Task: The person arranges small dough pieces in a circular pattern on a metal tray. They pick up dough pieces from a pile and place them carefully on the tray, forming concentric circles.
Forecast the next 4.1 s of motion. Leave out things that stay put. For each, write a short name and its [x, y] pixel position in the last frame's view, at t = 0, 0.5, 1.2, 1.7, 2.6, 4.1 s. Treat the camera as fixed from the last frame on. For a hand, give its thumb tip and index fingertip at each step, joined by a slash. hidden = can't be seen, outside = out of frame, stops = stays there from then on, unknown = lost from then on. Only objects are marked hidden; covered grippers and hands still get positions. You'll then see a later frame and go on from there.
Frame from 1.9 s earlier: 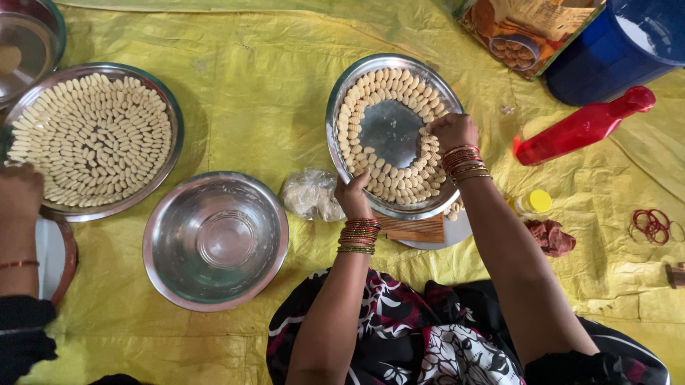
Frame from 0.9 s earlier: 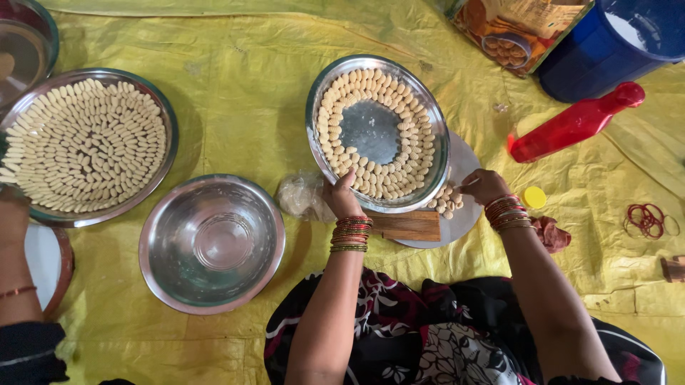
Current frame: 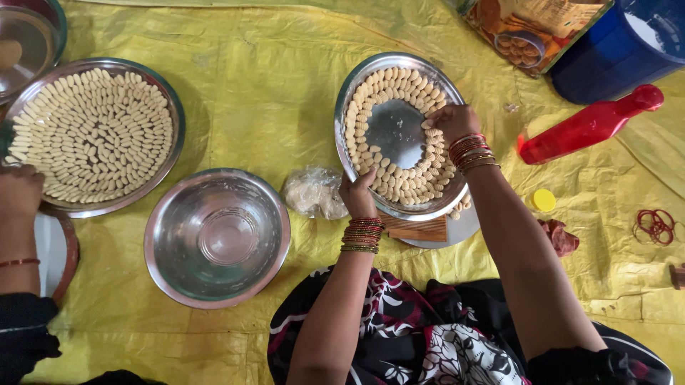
small oval dough piece: hidden hidden [483, 164] [430, 122] [426, 118] hidden
right hand: [432, 122]/[431, 118] [476, 136]/[477, 132] [480, 166]/[486, 158] [431, 118]/[431, 116] [434, 120]/[424, 116] [482, 142]/[484, 135]

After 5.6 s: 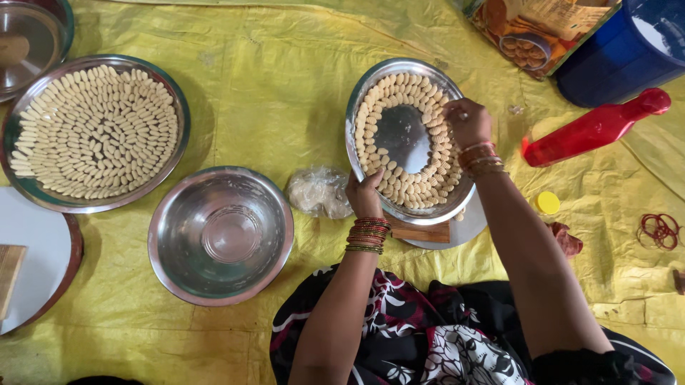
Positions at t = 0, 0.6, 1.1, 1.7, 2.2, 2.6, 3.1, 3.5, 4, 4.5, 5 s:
round steel tray with rings of dough: [411, 141] [388, 129] [392, 131] [420, 145] [425, 150] [410, 140] [394, 132] [398, 133] [414, 139] stops
small oval dough piece: hidden hidden [463, 187] [442, 114] [438, 123] hidden hidden hidden hidden hidden hidden
small oval dough piece: hidden hidden hidden hidden hidden hidden [464, 204] [467, 204] [461, 141] [425, 113] hidden
left hand: [379, 170]/[370, 156] [362, 165]/[347, 151] [364, 164]/[350, 152] [382, 171]/[373, 159] [387, 173]/[381, 162] [376, 170]/[365, 156] [367, 167]/[353, 153] [370, 167]/[356, 154] [384, 171]/[374, 156] stops
right hand: [450, 112]/[445, 108] [469, 186]/[470, 182] [469, 185]/[470, 180] [443, 119]/[442, 108] [444, 127]/[437, 121] [482, 138]/[482, 126] [468, 207]/[474, 203] [470, 207]/[476, 200] [468, 138]/[461, 141] [429, 107]/[427, 108] [438, 98]/[446, 102]

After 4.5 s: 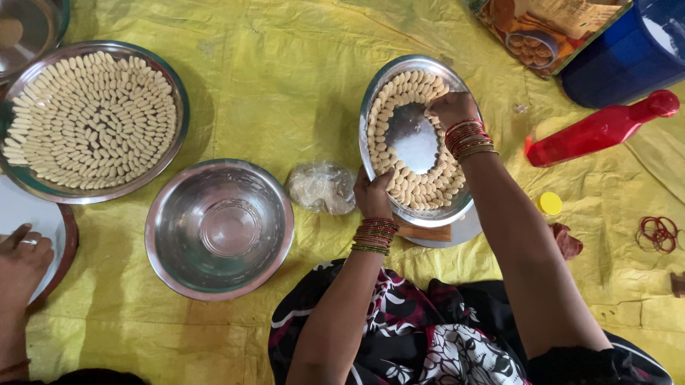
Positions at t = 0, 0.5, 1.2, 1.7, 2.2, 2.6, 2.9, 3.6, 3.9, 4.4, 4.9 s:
round steel tray with rings of dough: [421, 140] [418, 142] [395, 132] [411, 136] [425, 143] [425, 146] [417, 140] [396, 131] [402, 135] stops
small oval dough piece: hidden hidden [468, 196] [469, 142] [425, 110] [426, 112] hidden hidden hidden hidden hidden
small oval dough piece: hidden hidden hidden [488, 177] [488, 177] [488, 177] [488, 177] [488, 177] [488, 177] [488, 177] [469, 167]
left hand: [390, 171]/[381, 155] [388, 171]/[381, 157] [369, 164]/[355, 155] [379, 167]/[369, 153] [388, 170]/[381, 157] [389, 171]/[383, 159] [383, 167]/[374, 153] [369, 163]/[354, 149] [374, 165]/[362, 150] stops
right hand: [432, 106]/[431, 107] [442, 98]/[450, 102] [470, 201]/[476, 196] [478, 148]/[484, 140] [431, 111]/[429, 105] [431, 111]/[433, 104] [484, 110]/[482, 103] [490, 172]/[491, 167] [478, 180]/[482, 166] [487, 139]/[491, 135] [466, 166]/[476, 165]

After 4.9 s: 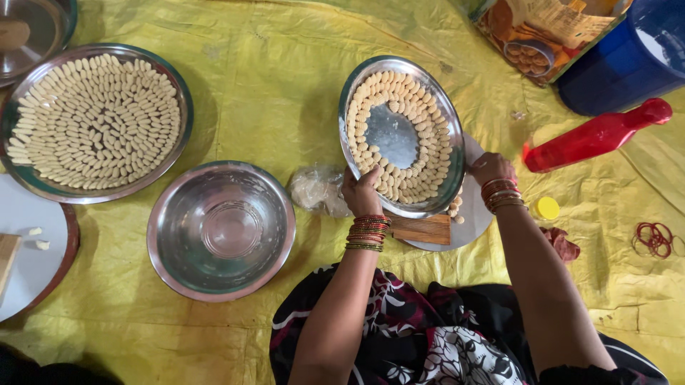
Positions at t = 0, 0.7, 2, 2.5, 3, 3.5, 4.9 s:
round steel tray with rings of dough: [402, 137] [416, 145] [383, 130] [390, 133] [413, 142] stops
small oval dough piece: [468, 168] [405, 109] hidden hidden hidden hidden hidden
small oval dough piece: hidden hidden [464, 173] [474, 162] [410, 117] [427, 146] [381, 142]
left hand: [375, 167]/[363, 154] [385, 173]/[377, 157] [361, 163]/[344, 152] [366, 165]/[351, 153] [383, 171]/[373, 155] stops
right hand: [465, 168]/[474, 167] [408, 115]/[414, 106] [467, 173]/[470, 170] [471, 161]/[475, 156] [414, 115]/[410, 111] [427, 134]/[425, 127] [386, 146]/[385, 137]

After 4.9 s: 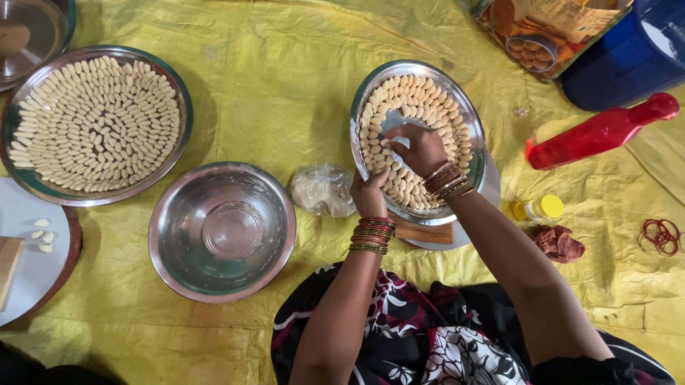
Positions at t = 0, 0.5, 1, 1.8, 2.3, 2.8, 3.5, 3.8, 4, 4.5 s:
round steel tray with rings of dough: [417, 141] [414, 140] [414, 139] [414, 139] [414, 140] [415, 141] [390, 125] [384, 127] [388, 128] [390, 130]
small oval dough piece: hidden hidden hidden hidden hidden hidden hidden hidden [480, 181] [464, 177]
left hand: [384, 169]/[377, 157] [382, 169]/[374, 157] [381, 170]/[372, 156] [382, 169]/[373, 156] [383, 169]/[374, 156] [382, 169]/[373, 156] [365, 164]/[350, 151] [359, 164]/[344, 153] [362, 164]/[347, 153] [365, 165]/[345, 151]
right hand: [389, 146]/[388, 137] [402, 143]/[393, 134] [388, 155]/[385, 145] [387, 154]/[384, 149] [388, 154]/[383, 150] [389, 148]/[383, 141] [476, 176]/[480, 169] [473, 185]/[473, 175] [468, 181]/[470, 174] [470, 180]/[469, 179]

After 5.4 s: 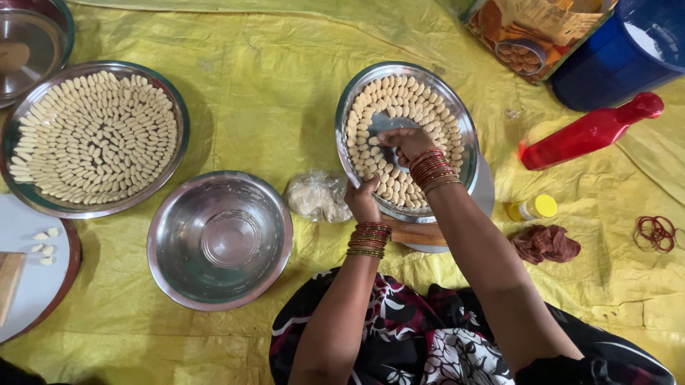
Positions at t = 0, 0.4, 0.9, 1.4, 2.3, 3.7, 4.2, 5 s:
round steel tray with rings of dough: [407, 141] [407, 143] [392, 136] [384, 138] [408, 142] [386, 136] stops
small oval dough piece: [459, 220] [459, 220] [459, 220] [454, 228] [388, 132] hidden hidden hidden
small oval dough piece: hidden hidden hidden hidden hidden [454, 211] [453, 215] [472, 198]
left hand: [376, 177]/[363, 164] [378, 178]/[364, 162] [364, 172]/[351, 162] [360, 174]/[343, 163] [375, 178]/[364, 164] [360, 171]/[346, 160] [362, 173]/[346, 161] [364, 171]/[351, 160]
right hand: [381, 137]/[381, 138] [378, 140]/[377, 138] [476, 164]/[476, 161] [457, 230]/[462, 221] [390, 137]/[392, 125] [459, 215]/[464, 211] [465, 212]/[463, 211] [482, 206]/[476, 201]

